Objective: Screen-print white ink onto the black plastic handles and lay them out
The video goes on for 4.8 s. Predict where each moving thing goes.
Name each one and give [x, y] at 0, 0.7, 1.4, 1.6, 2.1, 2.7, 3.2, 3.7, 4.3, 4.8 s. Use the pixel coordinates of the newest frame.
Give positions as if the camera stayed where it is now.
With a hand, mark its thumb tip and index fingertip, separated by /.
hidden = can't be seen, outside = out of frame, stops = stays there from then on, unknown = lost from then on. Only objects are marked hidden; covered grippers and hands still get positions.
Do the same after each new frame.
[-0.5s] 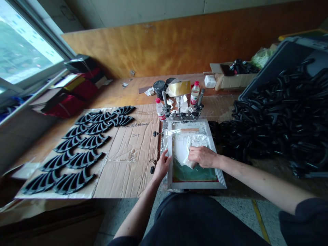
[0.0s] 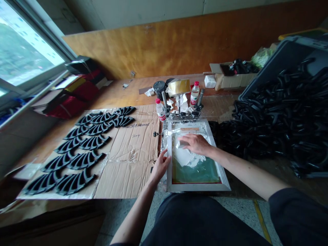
aluminium screen-printing frame: [195, 154] [203, 122] [203, 122] [203, 122] [200, 151] [194, 153] [194, 153] [203, 136] [201, 123] [201, 123]
small ink-covered squeegee: [183, 142] [183, 108] [183, 108] [183, 108] [183, 108] [187, 155] [192, 160] [183, 112] stops
black plastic handle: hidden [187, 151] [155, 157] [145, 159] stops
black plastic handle: hidden hidden [227, 145] [200, 146] hidden hidden hidden hidden [167, 157] [156, 159]
left hand: [171, 156]/[168, 150] [177, 146]/[182, 147] unknown
right hand: [184, 148]/[179, 142] [190, 155]/[192, 154] [225, 148]/[227, 147] [207, 149]/[202, 145] unknown

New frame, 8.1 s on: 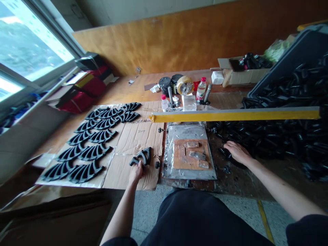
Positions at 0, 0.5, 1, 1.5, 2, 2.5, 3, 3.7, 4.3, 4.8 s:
aluminium screen-printing frame: [215, 115] [214, 115] [200, 151] [199, 150] [199, 150] [210, 132] [215, 116] [215, 116] [206, 147] [198, 151]
small ink-covered squeegee: [189, 103] [189, 103] [189, 103] [194, 156] [196, 154] [190, 107] [190, 107] [190, 107] [190, 107] [190, 146]
black plastic handle: [226, 152] [190, 151] hidden hidden hidden [194, 152] [179, 155] [137, 165] [134, 168] [134, 168]
left hand: [140, 160]/[143, 169] [152, 121]/[161, 123] [174, 152]/[173, 145] [175, 154]/[172, 146] [176, 154]/[172, 146] [159, 126]/[168, 126] [181, 154]/[186, 158] [142, 159]/[142, 171] [165, 140]/[173, 139] [176, 156]/[172, 149]
right hand: [231, 150]/[224, 149] [190, 151]/[192, 149] [214, 129]/[213, 124] [199, 153]/[195, 156] [196, 153]/[192, 154] [219, 121]/[217, 122] [194, 158]/[193, 160] [205, 149]/[199, 145] unknown

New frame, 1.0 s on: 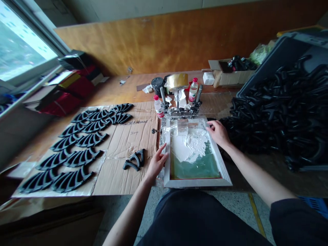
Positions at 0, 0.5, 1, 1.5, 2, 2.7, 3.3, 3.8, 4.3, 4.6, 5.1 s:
aluminium screen-printing frame: [194, 150] [192, 149] [192, 149] [201, 131] [206, 116] [206, 116] [199, 146] [192, 150] [192, 150] [194, 151] [206, 115]
small ink-covered squeegee: [182, 127] [187, 155] [188, 153] [180, 107] [180, 107] [180, 107] [180, 107] [183, 145] [186, 159] [183, 131] [184, 104]
black plastic handle: hidden hidden hidden [187, 152] [173, 156] [130, 169] [127, 172] stops
black plastic handle: hidden hidden hidden hidden hidden [193, 147] hidden hidden hidden hidden [186, 149]
left hand: [168, 153]/[166, 146] [170, 155]/[166, 147] [170, 154]/[166, 147] [151, 127]/[160, 126] [175, 154]/[180, 158] [135, 161]/[136, 174] [158, 141]/[166, 140] [170, 156]/[167, 149] [170, 156]/[167, 150] [167, 153]/[166, 148] [157, 127]/[164, 124]
right hand: [207, 128]/[205, 123] [192, 152]/[189, 155] [189, 153]/[186, 153] [210, 120]/[209, 121] [187, 157]/[187, 160] [199, 148]/[193, 145] unknown

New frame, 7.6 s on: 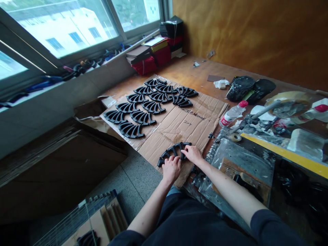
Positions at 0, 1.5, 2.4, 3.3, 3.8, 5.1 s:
aluminium screen-printing frame: [287, 150] [287, 150] outside [268, 202] [259, 199] [266, 159]
small ink-covered squeegee: [307, 143] [307, 143] [307, 143] [270, 214] [280, 178] [308, 148]
black plastic handle: [187, 146] [182, 111] [199, 119] stops
black plastic handle: [180, 148] [179, 108] [195, 119] stops
black plastic handle: [173, 150] [175, 106] [193, 118] stops
black plastic handle: [167, 154] [170, 105] [191, 118] stops
black plastic handle: [162, 161] [167, 105] [189, 118] stops
left hand: [180, 160]/[180, 158] [177, 117]/[176, 110] [277, 147]/[274, 142] [223, 176]/[217, 165] [230, 180]/[222, 164] unknown
right hand: [182, 150]/[186, 152] [184, 157]/[181, 150] [288, 210]/[276, 200] [259, 205]/[257, 207] [263, 184]/[263, 172] [322, 219]/[320, 215]

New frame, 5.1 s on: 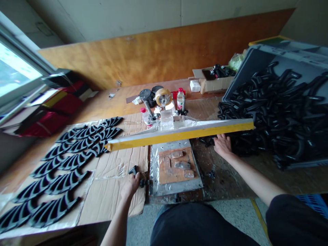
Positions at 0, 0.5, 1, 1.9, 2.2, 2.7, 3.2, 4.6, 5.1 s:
aluminium screen-printing frame: [182, 133] [187, 127] [185, 162] [180, 161] [181, 161] [184, 128] [181, 160] stops
small ink-covered squeegee: [167, 120] [167, 120] [167, 120] [172, 167] [169, 149] [168, 118] [168, 118] [168, 118] [178, 169]
black plastic handle: [210, 141] [175, 161] hidden hidden hidden [176, 161] [139, 173] [117, 185] [117, 185]
right hand: [215, 143]/[215, 142] [177, 158]/[175, 156] [198, 145]/[197, 142] [180, 165]/[176, 167] [171, 154]/[167, 148] [186, 154]/[189, 153] [200, 155]/[197, 156] [182, 141]/[180, 132] [182, 166]/[180, 170]

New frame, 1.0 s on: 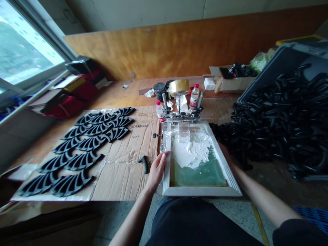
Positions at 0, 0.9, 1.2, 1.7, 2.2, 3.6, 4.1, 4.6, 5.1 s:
aluminium screen-printing frame: [196, 157] [192, 156] [193, 156] [206, 122] [193, 155] [193, 155] [193, 155] [195, 156] [205, 124]
small ink-covered squeegee: [184, 133] [186, 159] [184, 142] [186, 111] [186, 111] [186, 111] [192, 162] [184, 137] [186, 112]
black plastic handle: hidden hidden hidden [187, 155] [151, 162] [141, 166] stops
left hand: [165, 155]/[169, 153] [170, 161]/[167, 153] [170, 160]/[166, 151] [152, 127]/[160, 123] [153, 159]/[159, 167] [170, 162]/[167, 152] [170, 162]/[167, 154] [169, 160]/[166, 151] [160, 131]/[165, 130]
right hand: [211, 143]/[209, 140] [191, 159]/[187, 161] [185, 148]/[180, 142] [198, 150]/[201, 149] [211, 153]/[208, 153] [195, 136]/[194, 127] [194, 160]/[191, 164] [184, 142]/[181, 132] [196, 151]/[199, 150]

